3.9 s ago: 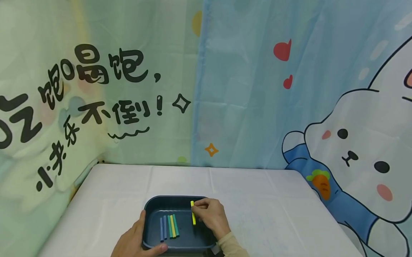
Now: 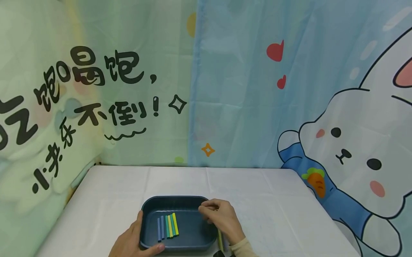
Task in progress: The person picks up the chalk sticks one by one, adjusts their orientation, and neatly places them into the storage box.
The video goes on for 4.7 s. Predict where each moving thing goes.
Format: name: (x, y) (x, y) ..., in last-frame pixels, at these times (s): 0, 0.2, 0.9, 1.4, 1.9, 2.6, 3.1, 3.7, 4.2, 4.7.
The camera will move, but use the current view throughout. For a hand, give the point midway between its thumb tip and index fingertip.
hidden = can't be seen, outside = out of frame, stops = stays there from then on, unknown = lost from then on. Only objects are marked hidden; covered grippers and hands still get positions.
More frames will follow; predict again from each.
purple chalk stick: (224, 238) (224, 238) (224, 238) (224, 238) (225, 239) (223, 239) (223, 239) (224, 237) (224, 228) (219, 220)
right hand: (214, 200) (220, 200) (239, 211) (239, 221) (238, 225) (235, 225) (235, 225) (237, 223) (236, 215) (231, 206)

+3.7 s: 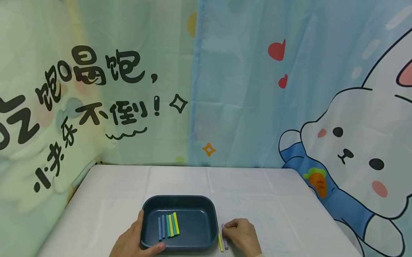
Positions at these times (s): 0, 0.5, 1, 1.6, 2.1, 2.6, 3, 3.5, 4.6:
purple chalk stick: (225, 236) (225, 228) (220, 219) (207, 212) (193, 214) (186, 217) (182, 219) (180, 221) (180, 224)
right hand: (237, 223) (237, 215) (231, 205) (219, 200) (206, 202) (200, 206) (197, 207) (195, 210) (194, 212)

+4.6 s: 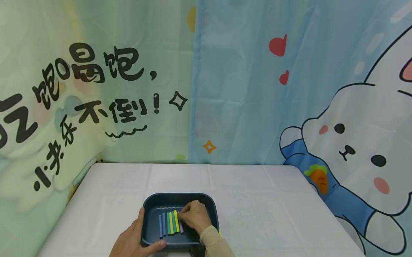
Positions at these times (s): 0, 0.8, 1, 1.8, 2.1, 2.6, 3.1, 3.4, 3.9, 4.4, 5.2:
yellow chalk stick: (221, 237) (221, 237) (221, 237) (221, 237) (221, 237) (221, 238) (221, 237) (221, 237) (223, 235) (226, 229) (221, 217)
right hand: (195, 210) (200, 204) (204, 201) (227, 198) (234, 204) (233, 218) (234, 220) (234, 220) (234, 217) (237, 212) (233, 201)

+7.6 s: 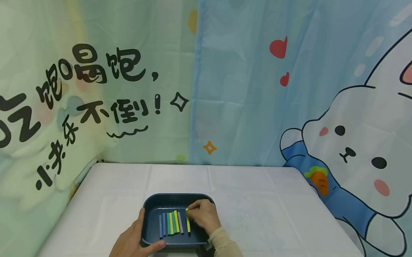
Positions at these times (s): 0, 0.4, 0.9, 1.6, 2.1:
right hand: (202, 206) (200, 209) (197, 209) (199, 194) (230, 188)

